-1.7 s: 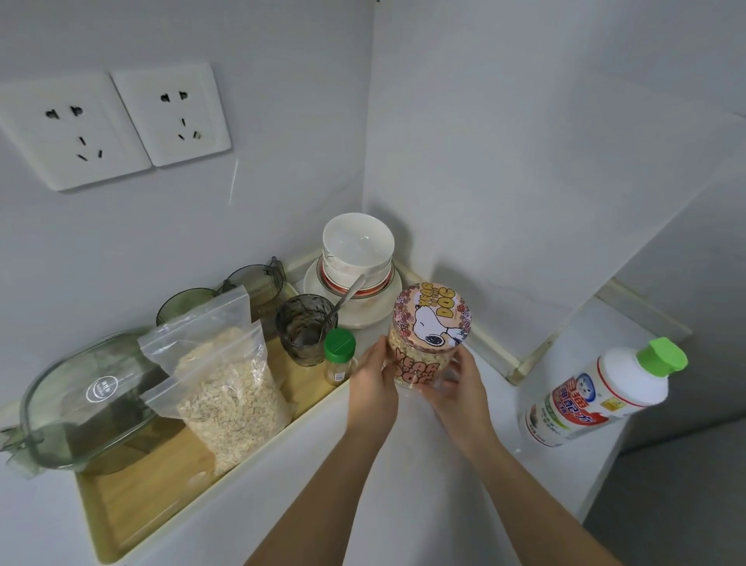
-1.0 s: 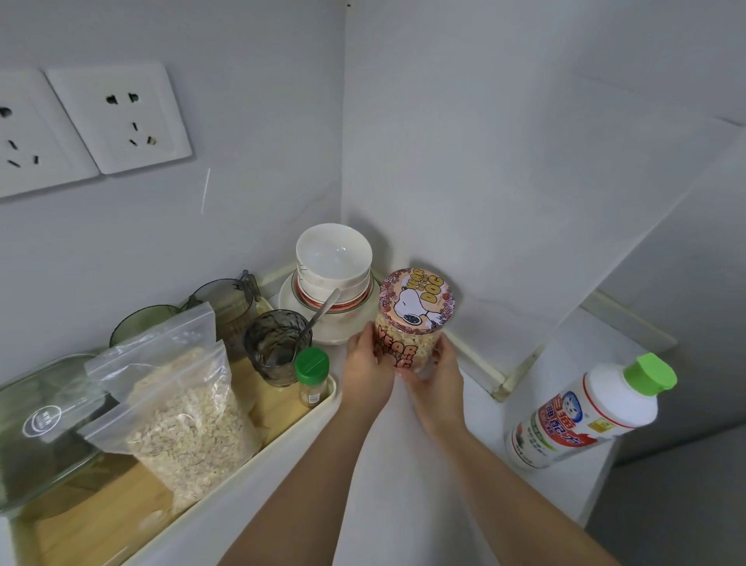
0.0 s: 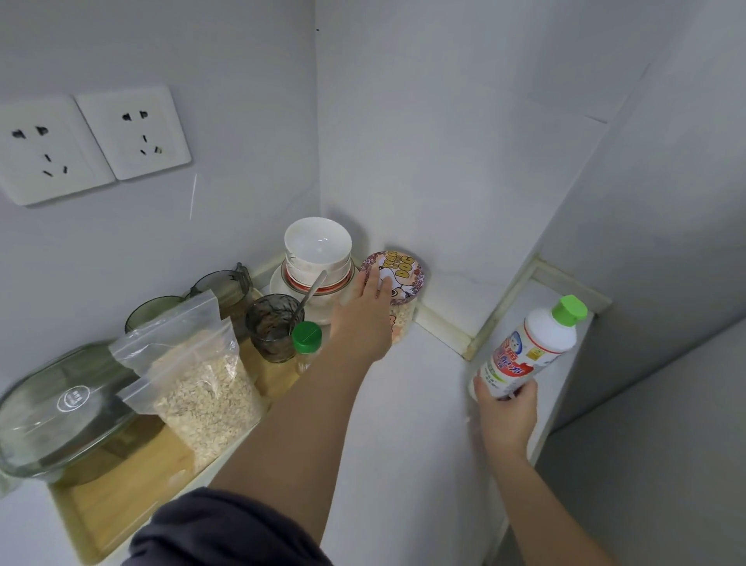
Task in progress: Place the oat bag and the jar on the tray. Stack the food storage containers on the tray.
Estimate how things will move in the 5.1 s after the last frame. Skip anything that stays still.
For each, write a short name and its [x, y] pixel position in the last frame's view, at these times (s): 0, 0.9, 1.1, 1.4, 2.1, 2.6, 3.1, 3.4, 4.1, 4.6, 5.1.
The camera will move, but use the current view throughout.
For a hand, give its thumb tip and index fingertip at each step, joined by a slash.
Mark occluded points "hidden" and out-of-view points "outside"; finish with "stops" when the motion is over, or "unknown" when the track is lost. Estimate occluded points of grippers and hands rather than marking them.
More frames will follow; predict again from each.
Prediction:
white bottle with green cap: [527, 350] [479, 324] stops
left hand: [376, 318]/[384, 268] [382, 372]/[371, 311] [314, 441]/[305, 398] outside unknown
right hand: [475, 380]/[502, 373] [439, 389]/[480, 369] [384, 436]/[391, 406] outside unknown

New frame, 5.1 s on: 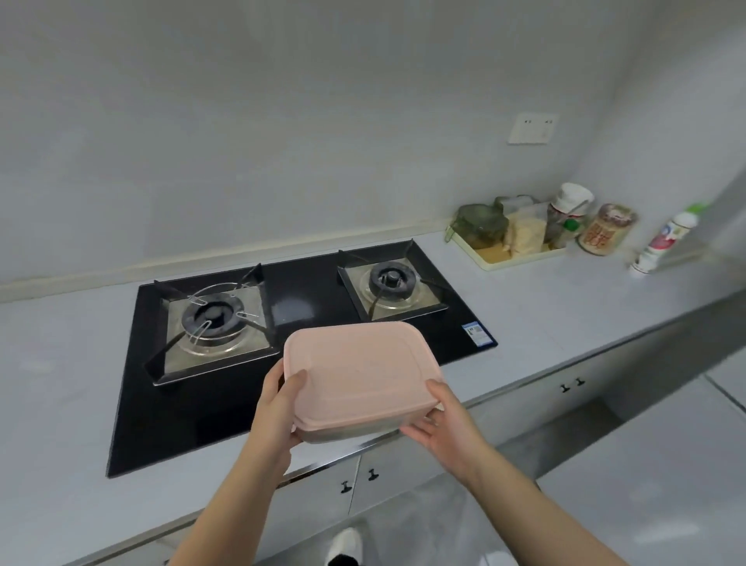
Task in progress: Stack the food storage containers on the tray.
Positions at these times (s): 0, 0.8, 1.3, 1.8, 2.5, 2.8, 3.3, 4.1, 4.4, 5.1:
food container with pink lid: [361, 379] [543, 319] [543, 301] [529, 280] [543, 269] stops
left hand: [300, 373]/[294, 355] [517, 298]/[508, 291] [533, 295]/[522, 292] [521, 271]/[511, 270] [504, 289]/[508, 287] [438, 352]/[444, 346] [273, 475]/[285, 455] outside outside outside
right hand: [424, 383]/[417, 381] [606, 312]/[594, 313] [598, 292]/[592, 290] [582, 268]/[574, 265] [543, 293]/[536, 292] [467, 320]/[455, 319] [324, 397]/[307, 406] outside outside outside

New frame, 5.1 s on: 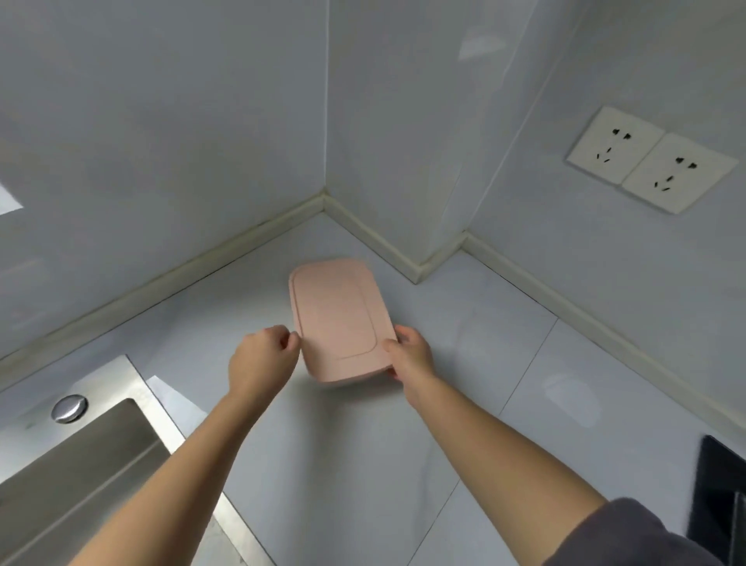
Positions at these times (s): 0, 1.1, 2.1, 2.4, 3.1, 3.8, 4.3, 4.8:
food container with pink lid: [342, 320] [391, 408] outside outside outside hidden hidden hidden
left hand: [286, 336]/[285, 354] [344, 372]/[344, 364] outside outside unknown
right hand: [386, 344]/[384, 331] [467, 403]/[460, 378] outside unknown

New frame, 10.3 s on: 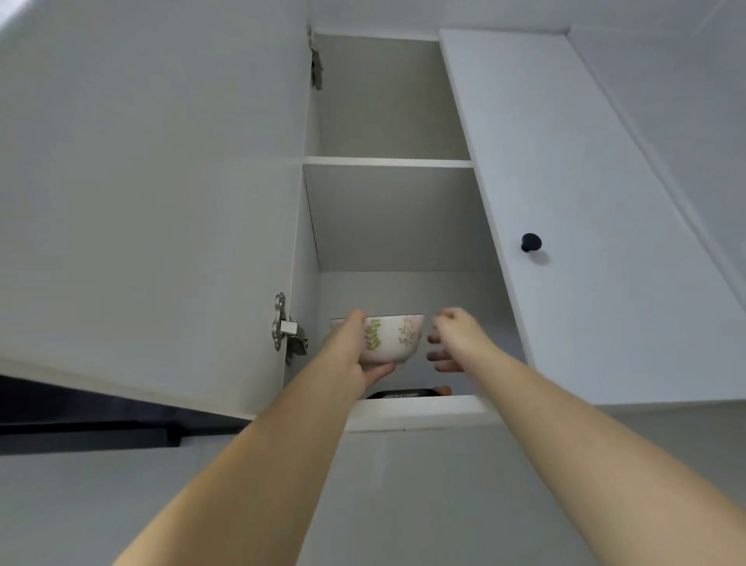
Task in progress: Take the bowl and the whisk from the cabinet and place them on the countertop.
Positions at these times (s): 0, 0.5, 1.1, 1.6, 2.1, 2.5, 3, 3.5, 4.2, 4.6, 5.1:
whisk with wooden handle: [443, 390] [439, 342] hidden hidden hidden hidden hidden hidden hidden hidden hidden
left hand: [374, 319]/[378, 329] [374, 305]/[367, 316] unknown
right hand: [432, 324]/[427, 319] [453, 356]/[442, 349] unknown

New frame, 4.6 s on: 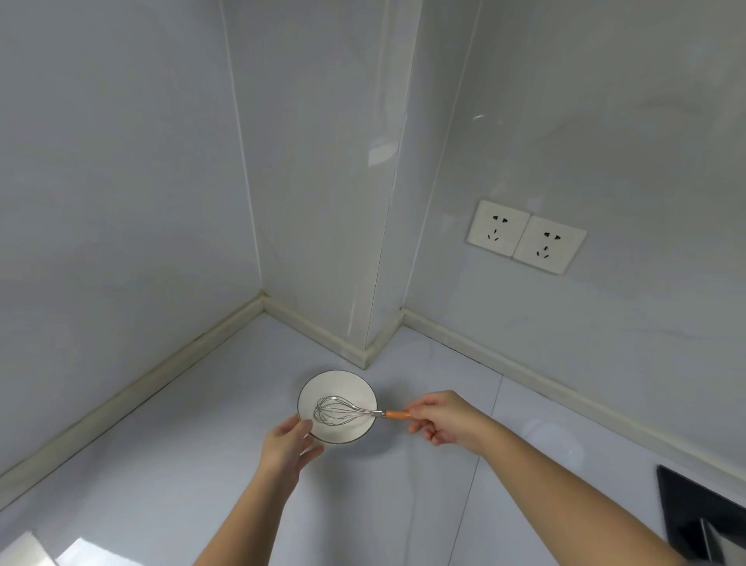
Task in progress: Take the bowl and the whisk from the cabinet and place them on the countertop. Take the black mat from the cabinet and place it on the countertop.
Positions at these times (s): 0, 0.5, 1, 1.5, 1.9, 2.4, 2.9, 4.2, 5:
whisk with wooden handle: [367, 412] [377, 412] [417, 476] hidden hidden hidden hidden hidden hidden
left hand: [311, 427]/[320, 419] [312, 426]/[319, 441] outside unknown
right hand: [411, 413]/[406, 415] [429, 400]/[422, 415] outside unknown

